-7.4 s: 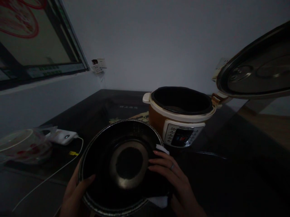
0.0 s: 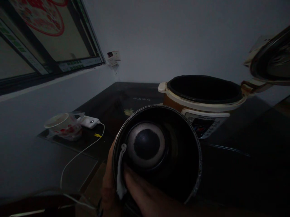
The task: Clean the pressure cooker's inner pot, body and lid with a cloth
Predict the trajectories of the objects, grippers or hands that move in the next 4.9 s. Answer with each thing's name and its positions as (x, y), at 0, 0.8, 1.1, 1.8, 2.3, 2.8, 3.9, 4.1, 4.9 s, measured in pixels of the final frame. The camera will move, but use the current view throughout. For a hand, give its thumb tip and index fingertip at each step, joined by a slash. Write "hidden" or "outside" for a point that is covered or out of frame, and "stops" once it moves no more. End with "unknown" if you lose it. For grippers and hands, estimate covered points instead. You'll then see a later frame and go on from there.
black and gray cloth: (124, 175) (131, 175) (127, 145) (137, 134) (137, 132) (129, 141) (143, 125) (136, 136) (173, 133)
left hand: (108, 171)/(118, 140) (125, 163)/(115, 143) (124, 165)/(114, 146) (126, 168)/(119, 146) (126, 169)/(119, 146) (126, 167)/(119, 146) (128, 165)/(121, 143) (131, 166)/(123, 143) (134, 164)/(127, 141)
right hand: outside/(115, 161) (141, 197)/(124, 183) (124, 156)/(117, 136) (144, 129)/(137, 119) (143, 136)/(138, 118) (132, 150)/(126, 134) (152, 118)/(150, 117) (133, 134)/(130, 123) (175, 151)/(174, 155)

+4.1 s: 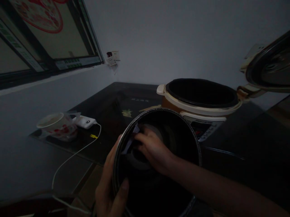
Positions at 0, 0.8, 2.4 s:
black and gray cloth: (133, 139) (171, 136) hidden
left hand: (127, 170)/(120, 145) (130, 168)/(124, 143) (131, 169)/(127, 145)
right hand: (130, 136)/(128, 125) (172, 154)/(171, 157) unknown

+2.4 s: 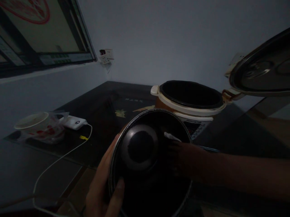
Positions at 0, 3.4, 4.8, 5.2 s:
black and gray cloth: hidden (164, 163) (145, 131) (156, 152)

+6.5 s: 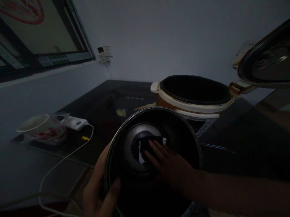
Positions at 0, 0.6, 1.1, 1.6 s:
black and gray cloth: (148, 149) (142, 142) (142, 139) (134, 145)
right hand: (155, 172)/(144, 149) (148, 157)/(139, 147) (140, 151)/(135, 147) (134, 157)/(130, 154)

